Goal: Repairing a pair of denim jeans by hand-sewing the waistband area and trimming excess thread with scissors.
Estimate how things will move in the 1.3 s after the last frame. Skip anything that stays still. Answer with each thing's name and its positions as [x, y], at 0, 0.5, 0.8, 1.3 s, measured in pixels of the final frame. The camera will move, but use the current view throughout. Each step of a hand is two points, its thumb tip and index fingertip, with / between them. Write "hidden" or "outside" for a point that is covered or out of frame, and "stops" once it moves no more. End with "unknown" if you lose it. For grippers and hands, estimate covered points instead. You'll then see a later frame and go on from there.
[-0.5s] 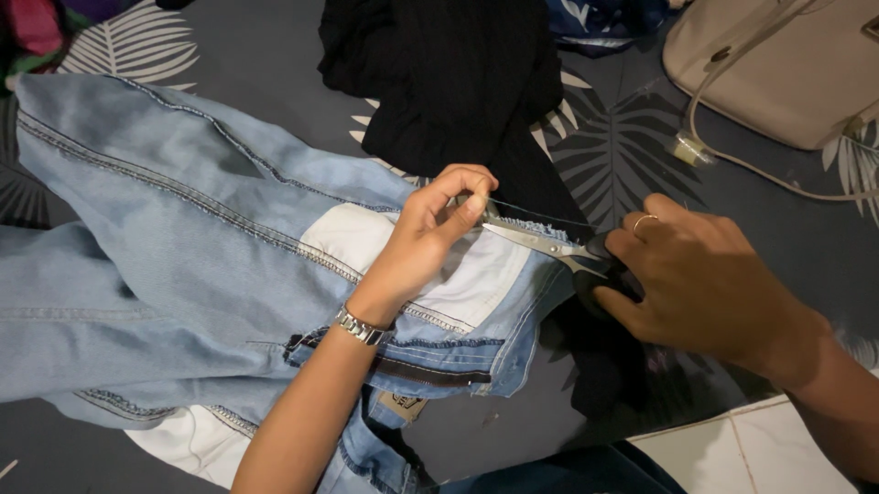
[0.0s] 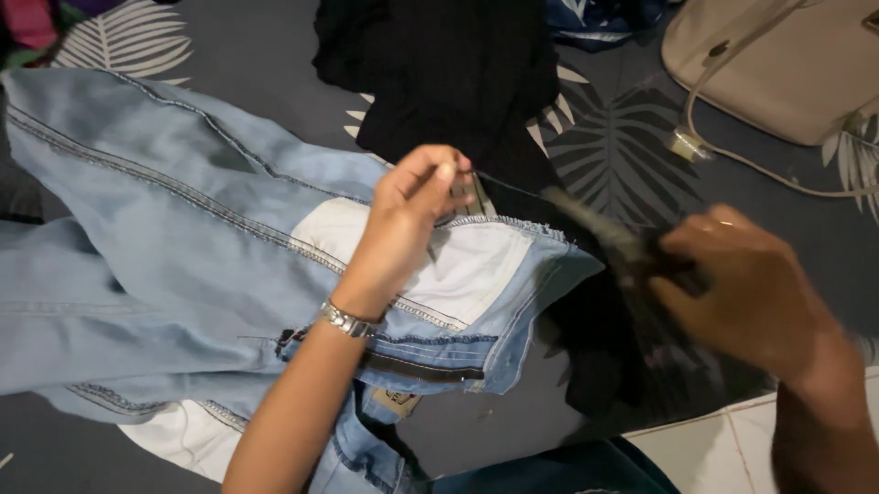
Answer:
black-handled scissors: [625, 244] [704, 226] [703, 216] [692, 209]
thin blue thread: [519, 188] [530, 174] [559, 180] [565, 208]
left hand: [454, 171]/[463, 177] [455, 154]/[458, 164] [438, 143]/[439, 144] [433, 158]/[423, 164]
right hand: [650, 289]/[657, 255] [722, 258]/[751, 243] [709, 225]/[704, 216] [703, 209]/[701, 204]

